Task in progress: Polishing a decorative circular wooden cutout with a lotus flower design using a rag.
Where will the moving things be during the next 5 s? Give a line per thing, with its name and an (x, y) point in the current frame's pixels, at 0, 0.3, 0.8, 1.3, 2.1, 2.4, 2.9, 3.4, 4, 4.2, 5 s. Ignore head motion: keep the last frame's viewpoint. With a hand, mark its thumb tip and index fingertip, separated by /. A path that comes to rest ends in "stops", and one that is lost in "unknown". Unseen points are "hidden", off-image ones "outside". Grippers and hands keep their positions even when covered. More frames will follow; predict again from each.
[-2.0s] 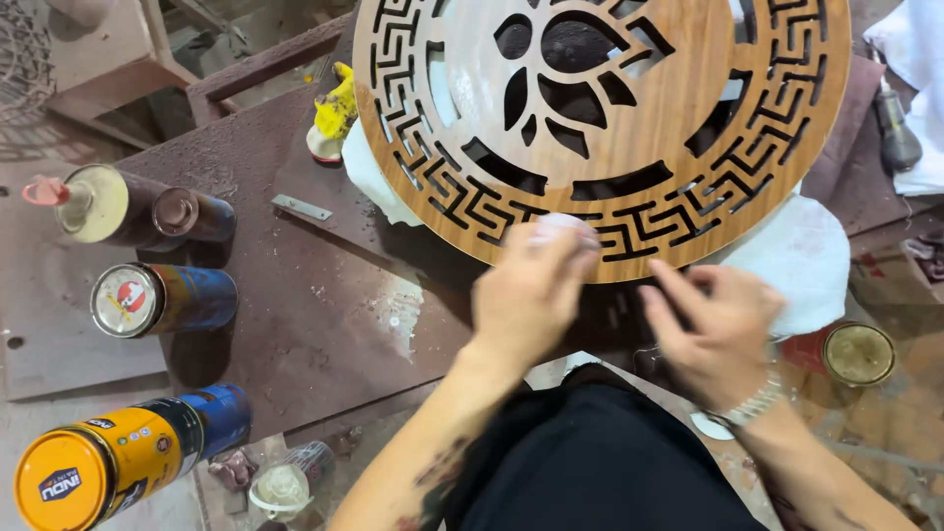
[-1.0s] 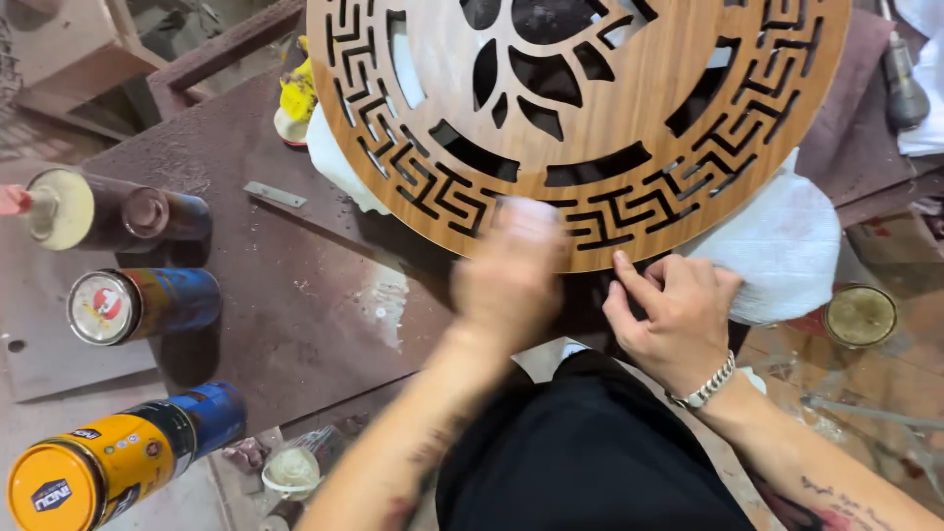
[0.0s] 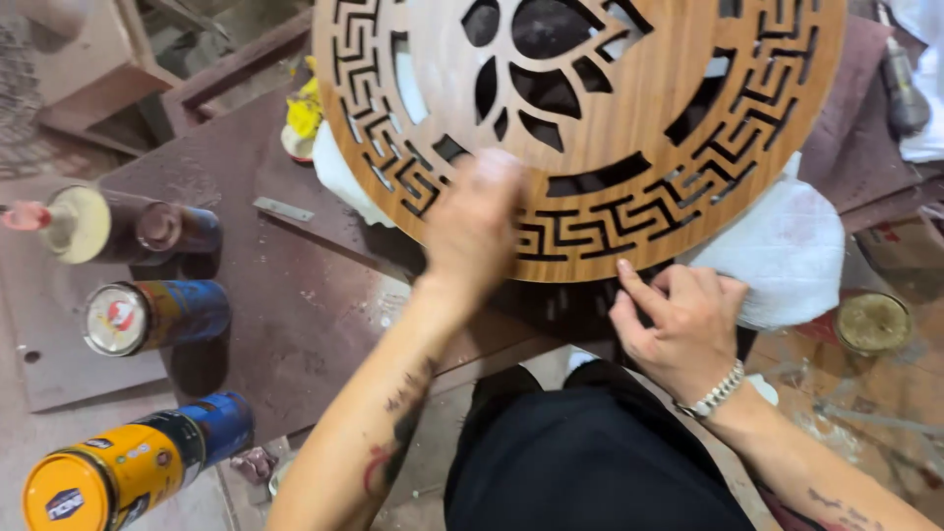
small balled white rag: (497, 167) (497, 135) (505, 178) (495, 195) (500, 153) (529, 162) (586, 178) (630, 206) (541, 244) (537, 245) (633, 240)
left hand: (527, 187)/(532, 176) (519, 170)/(519, 152) (527, 192)/(516, 178) (517, 207)/(512, 198) (527, 173)/(514, 167) (538, 172)/(530, 161) (604, 198)/(607, 193) (625, 234)/(637, 225) (550, 266)/(564, 259) (546, 265)/(553, 260) (632, 265)/(654, 243)
right hand: (622, 288)/(615, 265) (619, 293)/(611, 269) (611, 303)/(603, 279) (615, 302)/(605, 277) (612, 306)/(605, 281) (615, 303)/(606, 280) (609, 302)/(604, 281) (600, 318)/(601, 309) (611, 317)/(600, 291) (630, 318)/(624, 278) (736, 259)/(729, 212)

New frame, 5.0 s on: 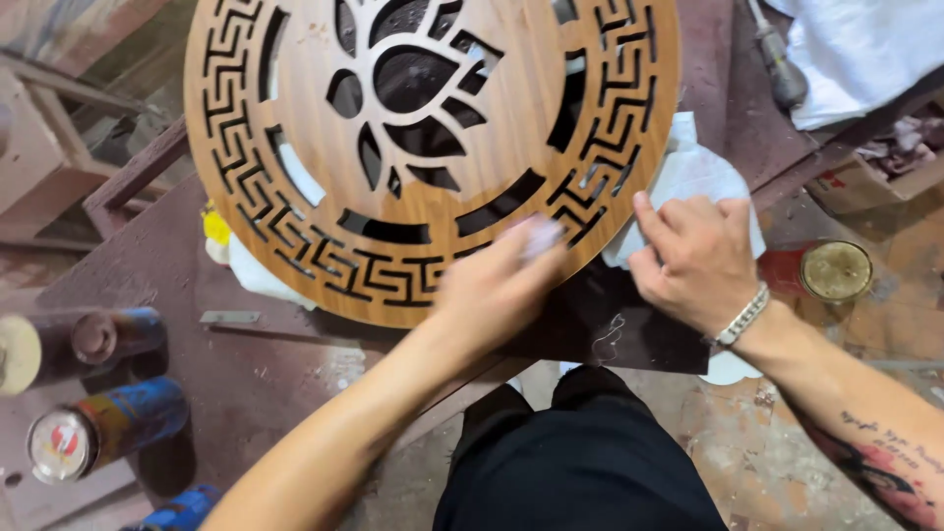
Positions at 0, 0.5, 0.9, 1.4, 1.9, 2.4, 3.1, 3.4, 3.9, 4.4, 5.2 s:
small balled white rag: (540, 236) (563, 218) (391, 271) (359, 234) (493, 291) (270, 352) (405, 264) (250, 170) (271, 198) (296, 197) (219, 106)
left hand: (544, 259)/(557, 235) (570, 234)/(582, 224) (427, 271)/(424, 244) (392, 235)/(384, 215) (506, 309)/(504, 290) (292, 361)/(282, 343) (411, 268)/(415, 254) (278, 174)/(279, 172) (300, 215)/(299, 197) (317, 203)/(309, 195) (251, 128)/(234, 113)
right hand: (648, 239)/(633, 195) (645, 233)/(635, 200) (642, 234)/(639, 200) (639, 221)/(639, 205) (647, 188)/(647, 155) (496, 301)/(486, 257) (532, 304)/(529, 270) (527, 296)/(519, 263) (516, 294)/(508, 264) (525, 301)/(514, 268) (558, 304)/(544, 280)

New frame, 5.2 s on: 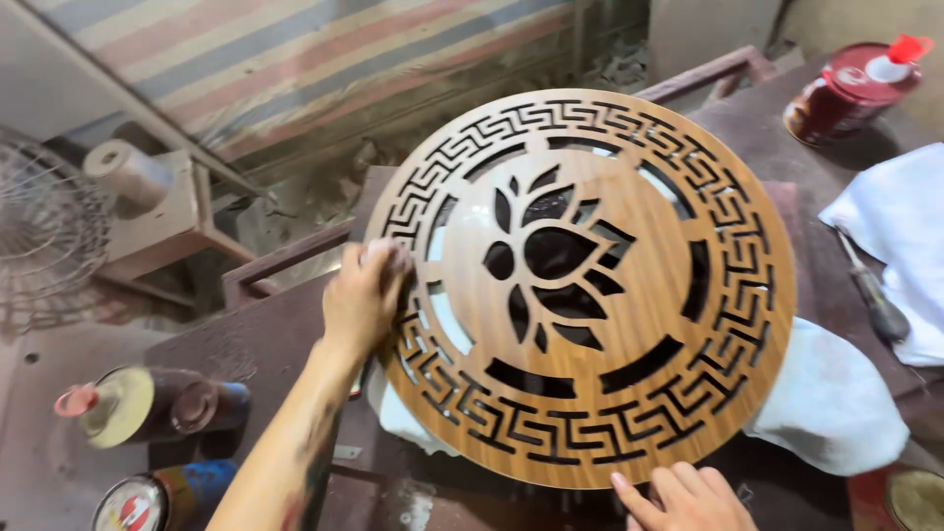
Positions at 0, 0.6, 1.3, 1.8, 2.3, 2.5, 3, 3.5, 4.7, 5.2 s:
small balled white rag: (389, 255) (587, 121) (602, 198) (517, 162) (545, 145) (475, 160) (462, 236) (511, 192) (557, 259) (512, 303)
left hand: (405, 275)/(397, 263) (611, 145)/(599, 136) (593, 206)/(592, 189) (526, 175)/(514, 168) (558, 157)/(548, 146) (496, 176)/(492, 167) (475, 263)/(470, 245) (520, 196)/(503, 192) (574, 280)/(578, 264) (533, 315)/(527, 303)
right hand: (635, 505)/(623, 473) (762, 439)/(775, 389) (755, 456)/(773, 415) (779, 466)/(760, 444) (765, 458)/(780, 421) (772, 453)/(786, 417) (760, 446)/(776, 408) (770, 446)/(781, 411) (750, 456)/(763, 418) (743, 450)/(759, 420)

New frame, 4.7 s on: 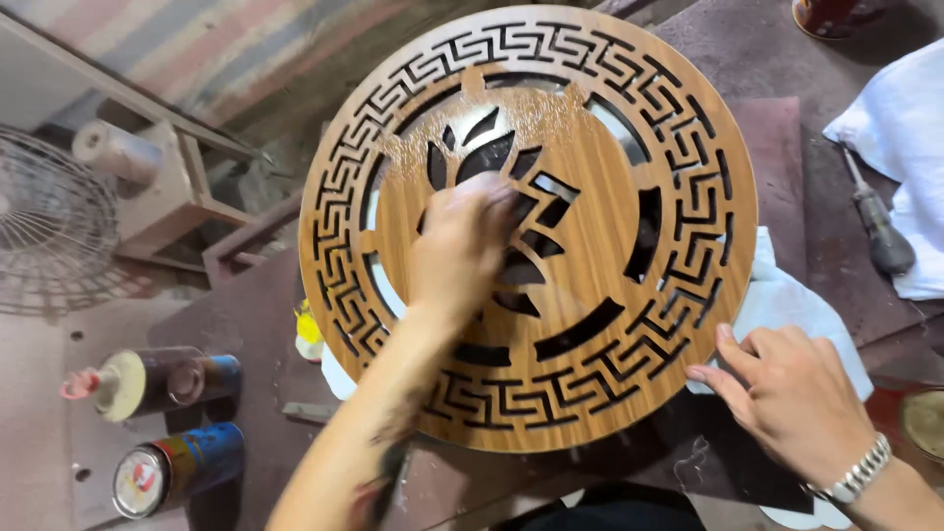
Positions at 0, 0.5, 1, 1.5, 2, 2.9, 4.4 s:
small balled white rag: (491, 190) (457, 239) (465, 199) (418, 316) (409, 289) (462, 353) (431, 274)
round wooden lotus cutout: (524, 214) (524, 214) (524, 214) (524, 214) (524, 214) (511, 198) (535, 162)
yellow work glove: (308, 329) (308, 329) (308, 329) (308, 329) (308, 329) (346, 386) (519, 415)
left hand: (509, 212)/(514, 194) (480, 250)/(473, 238) (483, 210)/(493, 196) (438, 332)/(433, 318) (411, 295)/(417, 287) (467, 382)/(478, 365) (414, 285)/(432, 264)
right hand: (700, 377)/(720, 339) (695, 371)/(716, 342) (693, 369)/(719, 343) (685, 358)/(727, 322) (733, 326)/(754, 310) (784, 226)/(781, 213) (637, 339)/(660, 378)

